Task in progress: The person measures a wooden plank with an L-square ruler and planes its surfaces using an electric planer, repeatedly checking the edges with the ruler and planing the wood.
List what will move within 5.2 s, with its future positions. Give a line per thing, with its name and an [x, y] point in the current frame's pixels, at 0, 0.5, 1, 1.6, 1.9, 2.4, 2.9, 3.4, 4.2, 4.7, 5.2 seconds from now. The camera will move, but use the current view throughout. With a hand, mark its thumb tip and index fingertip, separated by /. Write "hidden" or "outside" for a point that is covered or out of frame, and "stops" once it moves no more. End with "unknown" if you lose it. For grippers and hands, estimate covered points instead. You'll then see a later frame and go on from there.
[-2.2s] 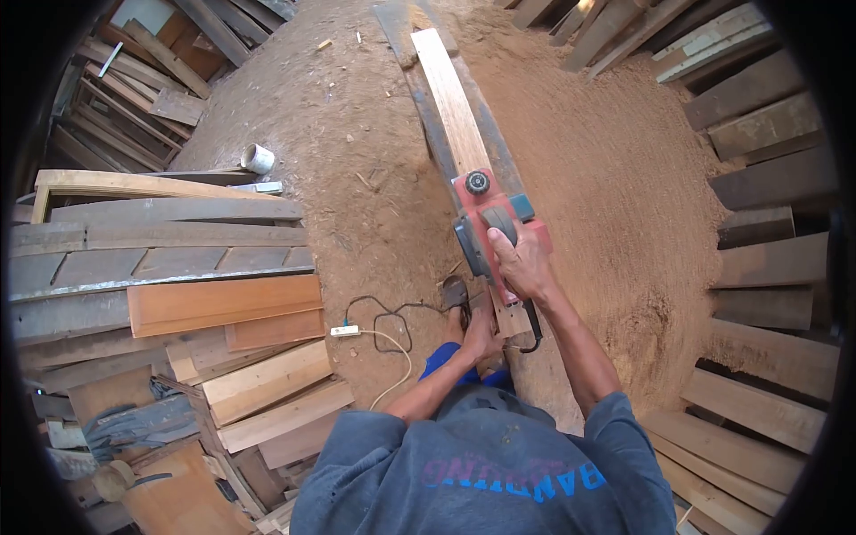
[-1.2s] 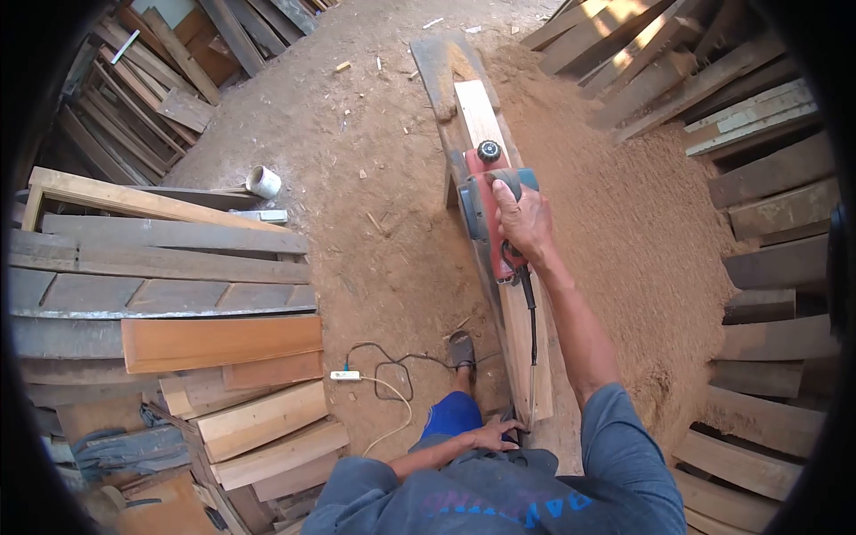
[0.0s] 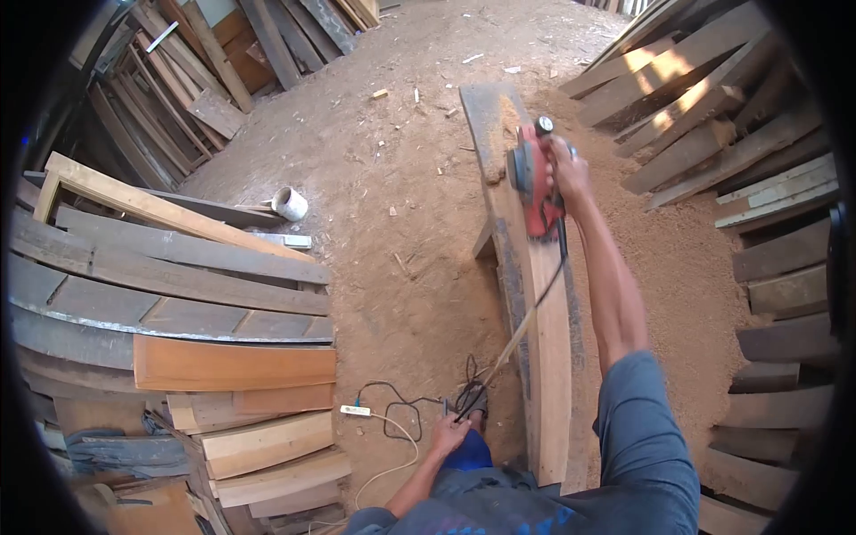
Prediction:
red electric planer: [536, 179] [618, 468] [580, 526] [586, 531] stops
pale wooden plank: [544, 288] [544, 288] [539, 301] [540, 310] [571, 313] [587, 326] [585, 339] [591, 344] [620, 315] [615, 320] [613, 334]
metal L-square ruler: hidden hidden [525, 434] [463, 398] [414, 333] [598, 252] [618, 246] [588, 188] [499, 166] [357, 293] [493, 258]
black and yellow planer power cord: [514, 342] [538, 477] [524, 506] hidden hidden hidden hidden hidden hidden hidden hidden
left hand: [471, 423]/[462, 421] [493, 413]/[486, 397] [543, 451]/[534, 423] [464, 407]/[449, 388] [382, 370]/[382, 367] [516, 297]/[517, 287] [545, 274]/[547, 266] [525, 206]/[527, 202] [464, 230]/[464, 227] [348, 351]/[350, 353] [419, 350]/[419, 343]
right hand: [555, 139]/[544, 155] [630, 442]/[620, 447] [581, 514]/[576, 517] [529, 481]/[575, 456] [573, 498]/[618, 466] outside/[671, 521] outside/[669, 521] outside/[666, 522] unknown

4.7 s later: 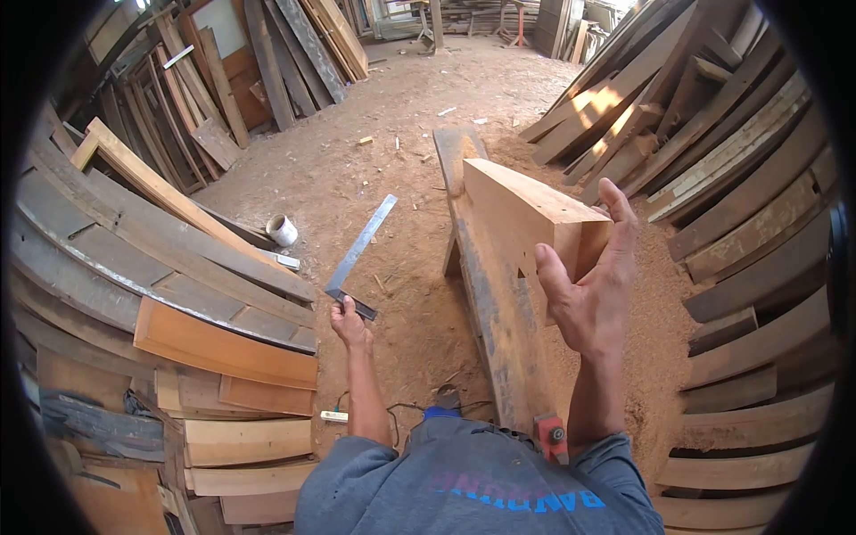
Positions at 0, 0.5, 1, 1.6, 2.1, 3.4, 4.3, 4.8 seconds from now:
pale wooden plank: [522, 221] [521, 224] [525, 243] [529, 289] [514, 278] [499, 247] [518, 321] [481, 304]
metal L-square ruler: [357, 250] [445, 185] [550, 215] [549, 291] [558, 388] [603, 389] [569, 374] [532, 351]
left hand: [346, 296]/[347, 298] [405, 243]/[405, 241] [493, 238]/[494, 234] [504, 306]/[505, 304] [522, 397]/[536, 387] [443, 118]/[454, 118] [497, 336]/[515, 339] [447, 366]/[482, 353]
right hand: [547, 252]/[609, 185] [546, 263]/[606, 199] [525, 317]/[588, 257] [535, 412]/[571, 376] [526, 393]/[530, 379] [586, 417]/[599, 417] [563, 384]/[555, 374] [519, 356]/[521, 360]

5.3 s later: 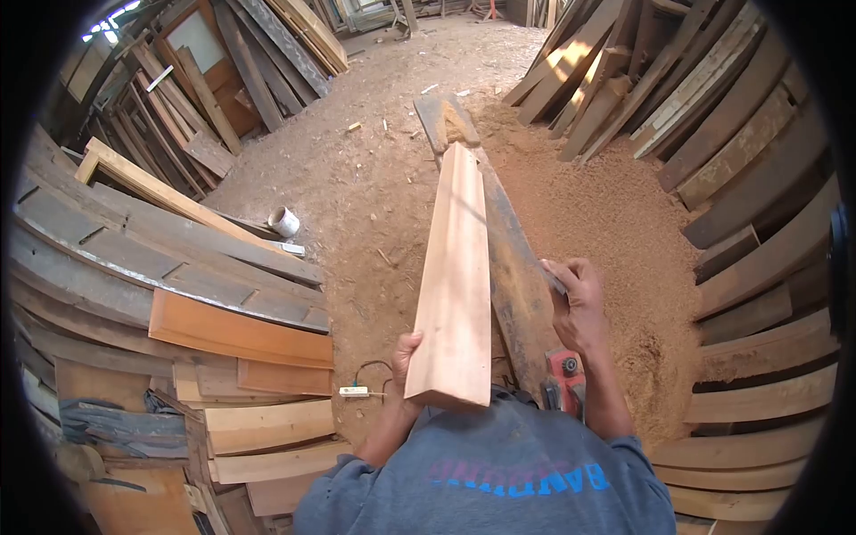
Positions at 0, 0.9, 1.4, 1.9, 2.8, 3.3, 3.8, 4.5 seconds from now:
pale wooden plank: [456, 274] [480, 277] [477, 272] [478, 269] [466, 259] [492, 215] [498, 220] [483, 257]
metal L-square ruler: [532, 261] [448, 259] [447, 200] [448, 202] [533, 181] [635, 396] [606, 420] [606, 399]
left hand: [416, 334]/[450, 321] [468, 346]/[487, 327] [461, 352]/[472, 329] [462, 350]/[475, 332] [435, 332]/[469, 325] [445, 251]/[491, 226] [464, 255]/[506, 231] [484, 352]/[472, 330]
right hand: [554, 282]/[550, 269] [504, 269]/[503, 263] [492, 207]/[489, 200] [495, 213]/[491, 206] [545, 210]/[544, 212] [613, 421]/[617, 421] [574, 459]/[578, 459] [568, 405]/[570, 397]

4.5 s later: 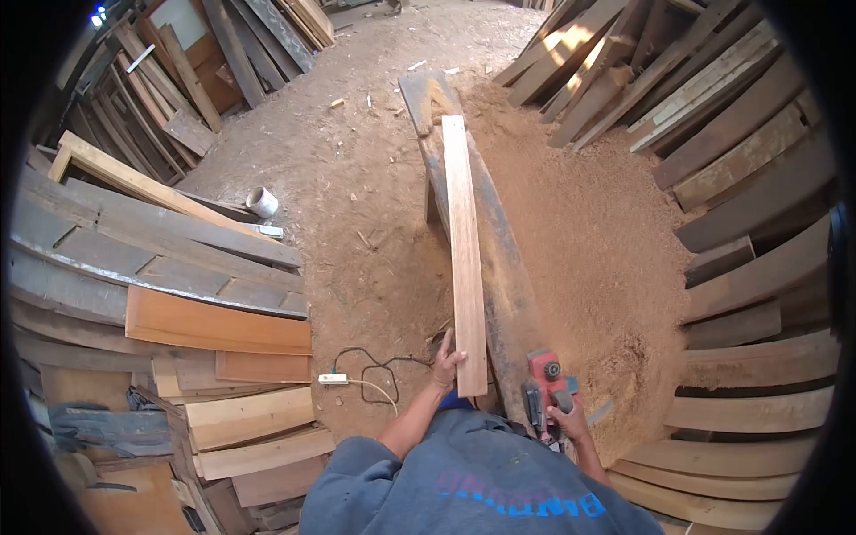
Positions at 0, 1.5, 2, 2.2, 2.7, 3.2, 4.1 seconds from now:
red electric planer: [550, 397] [490, 295] [466, 199] [460, 162] [463, 162] [499, 336] [487, 255]
pale wooden plank: [465, 251] [477, 231] stops
black and yellow planer power cord: hidden [495, 395] [465, 315] [464, 282] [459, 281] [477, 403] [470, 345]
left hand: [464, 354]/[452, 328] [480, 400]/[485, 394] [455, 330]/[451, 329] [452, 319]/[449, 319] [435, 324]/[433, 325] [452, 388]/[451, 377] [454, 336]/[437, 320]
right hand: [549, 410]/[551, 400] [487, 279]/[490, 285] [456, 153]/[459, 168] [446, 115]/[449, 131] [454, 119]/[452, 130] [504, 345]/[515, 316] [482, 224]/[484, 227]

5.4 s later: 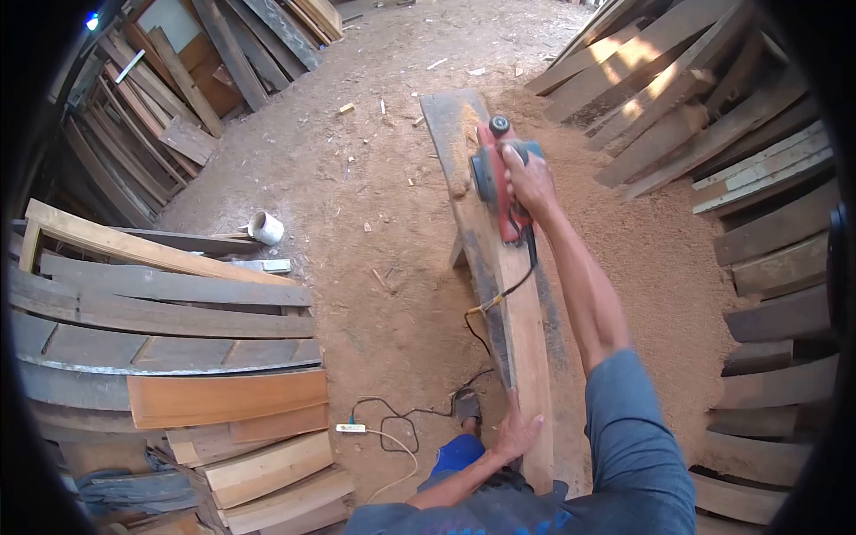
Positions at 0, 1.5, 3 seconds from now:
red electric planer: [503, 179] outside outside
pale wooden plank: [522, 301] [543, 462] [549, 471]
left hand: [539, 418]/[508, 390] [528, 531]/[529, 488] [512, 528]/[556, 493]
right hand: [507, 150]/[506, 166] [578, 509]/[572, 510] [567, 532]/[576, 529]

